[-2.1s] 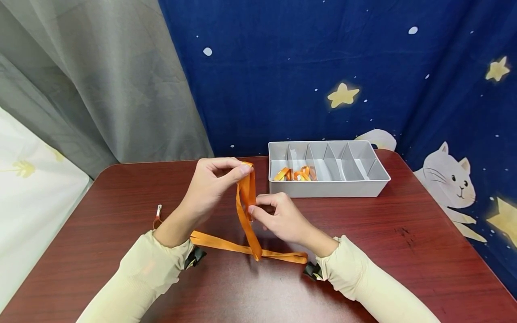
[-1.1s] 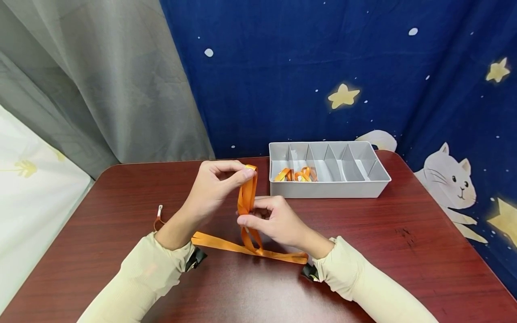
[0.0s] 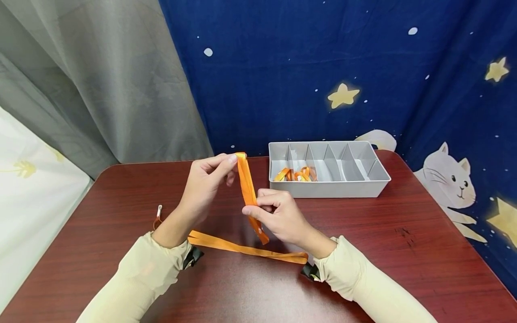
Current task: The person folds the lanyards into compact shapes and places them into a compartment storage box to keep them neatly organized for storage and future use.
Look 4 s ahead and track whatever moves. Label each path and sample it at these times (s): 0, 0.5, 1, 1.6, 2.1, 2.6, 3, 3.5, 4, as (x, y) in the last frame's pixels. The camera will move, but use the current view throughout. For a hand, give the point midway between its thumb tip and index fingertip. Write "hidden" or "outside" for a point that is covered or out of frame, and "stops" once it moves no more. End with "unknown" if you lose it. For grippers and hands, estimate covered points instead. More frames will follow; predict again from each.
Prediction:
orange lanyard with white clip: (250, 196) (253, 192) (258, 191) (264, 195) (270, 197) (276, 193) (277, 190) (278, 189) (281, 189)
left hand: (234, 161) (233, 161) (239, 171) (249, 183) (257, 193) (264, 195) (273, 207) (278, 208) (281, 208)
right hand: (243, 215) (242, 209) (247, 204) (250, 195) (260, 188) (263, 177) (265, 171) (265, 169) (267, 166)

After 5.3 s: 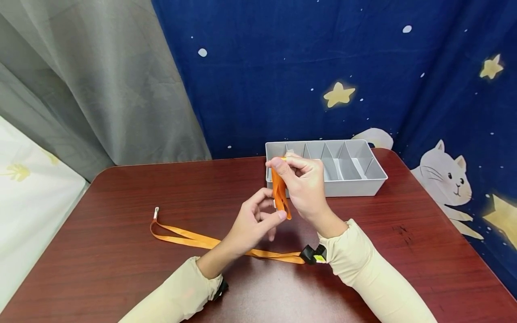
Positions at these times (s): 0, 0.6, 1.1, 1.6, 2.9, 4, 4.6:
orange lanyard with white clip: (279, 188) (280, 186) (272, 176) (271, 169) (265, 180) (265, 182) (266, 184)
left hand: (280, 207) (277, 205) (265, 199) (262, 195) (259, 192) (259, 194) (256, 190)
right hand: (266, 163) (272, 162) (279, 169) (279, 158) (258, 179) (259, 198) (261, 202)

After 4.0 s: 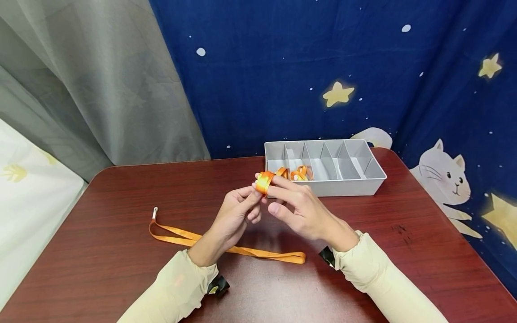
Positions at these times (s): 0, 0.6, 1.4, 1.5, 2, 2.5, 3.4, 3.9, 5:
orange lanyard with white clip: (264, 182) (265, 184) (261, 188) (261, 188) (256, 187) (261, 188) (269, 188) (270, 188) (293, 172)
left hand: (259, 194) (255, 190) (260, 195) (258, 195) (251, 192) (259, 194) (266, 197) (267, 197) (263, 183)
right hand: (258, 198) (260, 201) (253, 215) (254, 215) (255, 213) (265, 185) (259, 187) (264, 187) (291, 165)

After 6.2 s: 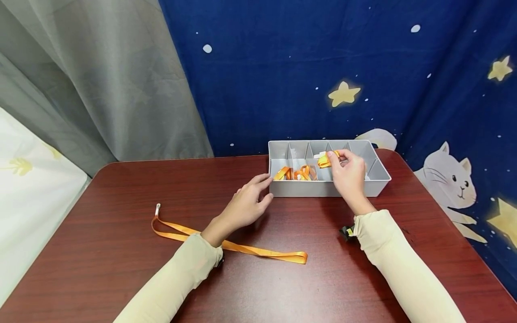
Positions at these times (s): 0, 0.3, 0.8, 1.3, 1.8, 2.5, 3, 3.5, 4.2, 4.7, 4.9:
orange lanyard with white clip: (326, 161) (327, 160) (328, 161) (327, 162) (326, 174) stops
left hand: (268, 187) (269, 187) (268, 188) (269, 188) (268, 188) (269, 188) (263, 190) (255, 201) (243, 238) (232, 247) (228, 246)
right hand: (327, 153) (328, 152) (329, 153) (327, 154) (328, 157) (320, 156) (303, 163) (283, 178) (260, 212) (255, 225) (253, 228)

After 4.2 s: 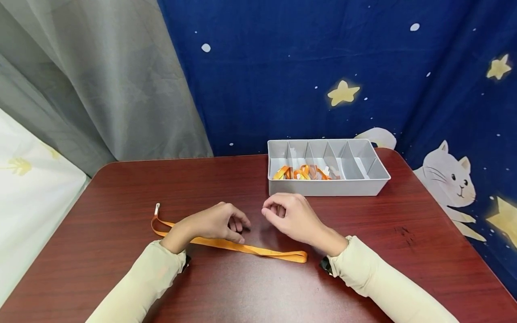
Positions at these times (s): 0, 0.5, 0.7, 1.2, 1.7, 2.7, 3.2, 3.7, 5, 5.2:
orange lanyard with white clip: (231, 246) (231, 246) (231, 246) (231, 246) (234, 246) (234, 246) (235, 247) (240, 241) (243, 234) (246, 226)
left hand: (242, 238) (232, 246) (228, 246) (226, 247) (225, 247) (222, 248) (222, 249) (230, 241) (226, 244) (230, 236)
right hand: (259, 212) (254, 225) (253, 228) (250, 239) (251, 251) (252, 254) (256, 255) (259, 253) (262, 228) (260, 227)

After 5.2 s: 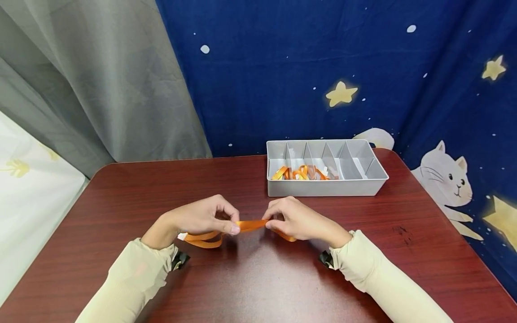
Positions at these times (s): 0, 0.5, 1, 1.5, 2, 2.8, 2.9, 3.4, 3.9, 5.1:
orange lanyard with white clip: (246, 226) (251, 207) (254, 203) (257, 203) (257, 198) (259, 188) (258, 187) (257, 182) stops
left hand: (229, 236) (242, 208) (249, 198) (250, 184) (252, 175) (255, 161) (256, 158) (254, 153) (256, 154) (257, 158)
right hand: (260, 227) (257, 221) (259, 217) (258, 210) (256, 209) (252, 190) (251, 193) (249, 198) (248, 193) (247, 192)

